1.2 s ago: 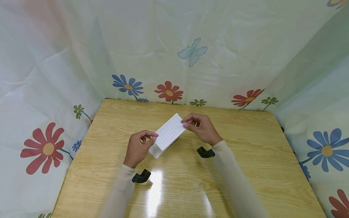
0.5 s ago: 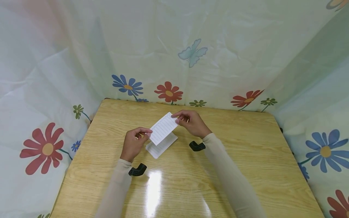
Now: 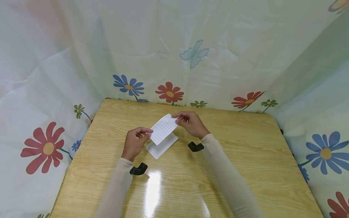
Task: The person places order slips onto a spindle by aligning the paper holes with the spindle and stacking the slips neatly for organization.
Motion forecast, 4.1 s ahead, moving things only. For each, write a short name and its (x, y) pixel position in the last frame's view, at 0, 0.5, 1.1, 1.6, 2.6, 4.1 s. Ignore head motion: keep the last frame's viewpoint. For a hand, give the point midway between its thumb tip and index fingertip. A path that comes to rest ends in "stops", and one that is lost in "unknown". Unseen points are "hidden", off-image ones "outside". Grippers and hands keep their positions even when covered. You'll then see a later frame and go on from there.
white lined order slip: (163, 129) (162, 127) (164, 129) (164, 128) (163, 128) (165, 139)
left hand: (159, 132) (160, 133) (160, 133) (160, 131) (159, 130) (161, 143)
right hand: (181, 119) (180, 117) (181, 117) (183, 116) (182, 119) (181, 129)

